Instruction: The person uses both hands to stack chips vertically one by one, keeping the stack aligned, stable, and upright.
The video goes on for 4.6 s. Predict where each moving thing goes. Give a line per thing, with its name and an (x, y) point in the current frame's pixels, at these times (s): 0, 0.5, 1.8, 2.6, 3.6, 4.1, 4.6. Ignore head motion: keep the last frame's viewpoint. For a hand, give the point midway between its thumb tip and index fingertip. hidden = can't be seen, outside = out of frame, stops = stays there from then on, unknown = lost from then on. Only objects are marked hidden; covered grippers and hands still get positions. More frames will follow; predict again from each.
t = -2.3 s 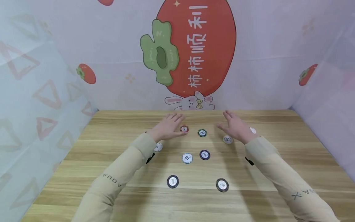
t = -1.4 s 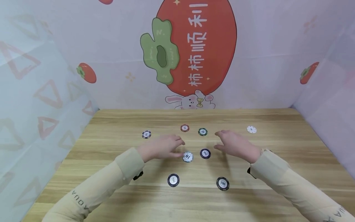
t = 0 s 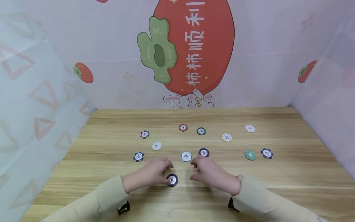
purple 500 poker chip: (172, 180) (172, 180) (178, 183) (190, 184) (197, 187) stops
left hand: (169, 177) (167, 180) (173, 185) (185, 186) (192, 189) (194, 189) (196, 189)
right hand: (188, 172) (178, 179) (178, 185) (190, 186) (198, 189) (206, 188) (215, 186)

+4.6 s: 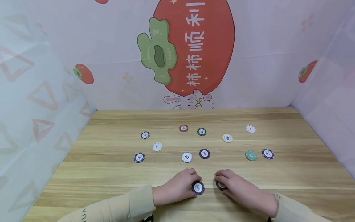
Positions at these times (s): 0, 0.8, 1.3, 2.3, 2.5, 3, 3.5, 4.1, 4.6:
black 100 poker chip: (221, 184) (221, 184) (223, 186) (216, 187) (213, 187) (206, 185) (202, 187) (198, 187) (198, 188)
right hand: (216, 187) (216, 185) (218, 186) (211, 183) (210, 183) (207, 182) (203, 186) (199, 186) (200, 178)

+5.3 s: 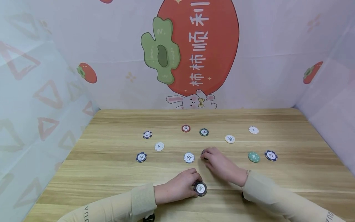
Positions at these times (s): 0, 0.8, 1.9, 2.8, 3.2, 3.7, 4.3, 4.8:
purple 500 poker chip: (205, 155) (207, 157) (211, 162) (211, 175) (210, 180) (208, 184) (203, 186) (200, 187)
right hand: (201, 161) (203, 158) (207, 162) (208, 170) (207, 176) (206, 181) (203, 184) (202, 185)

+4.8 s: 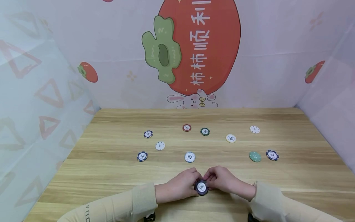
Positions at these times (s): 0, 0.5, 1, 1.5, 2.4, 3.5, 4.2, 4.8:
light green poker chip: (255, 157) (255, 157) (255, 157) (255, 157) (253, 156) (254, 158) (245, 164) (235, 167)
right hand: (203, 185) (203, 183) (214, 176) (230, 167) (248, 159) (251, 158) (242, 161) (233, 164)

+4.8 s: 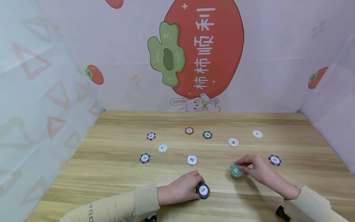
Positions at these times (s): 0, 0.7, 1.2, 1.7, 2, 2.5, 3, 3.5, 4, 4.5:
light green poker chip: (237, 170) (225, 176) (218, 182) (212, 187) (210, 189) (207, 190) (205, 190) stops
right hand: (235, 167) (223, 173) (216, 179) (211, 184) (209, 186) (207, 187) (204, 188) (204, 188) (217, 176) (234, 168)

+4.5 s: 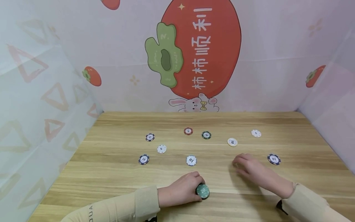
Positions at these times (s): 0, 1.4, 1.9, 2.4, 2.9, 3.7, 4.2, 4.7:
blue 10 poker chip: (274, 159) (272, 159) (272, 158) (272, 159) (269, 162) (251, 165) (243, 168) (234, 169)
right hand: (233, 168) (266, 159) (268, 159) (269, 161) (265, 160) (247, 165) (241, 165) (232, 167)

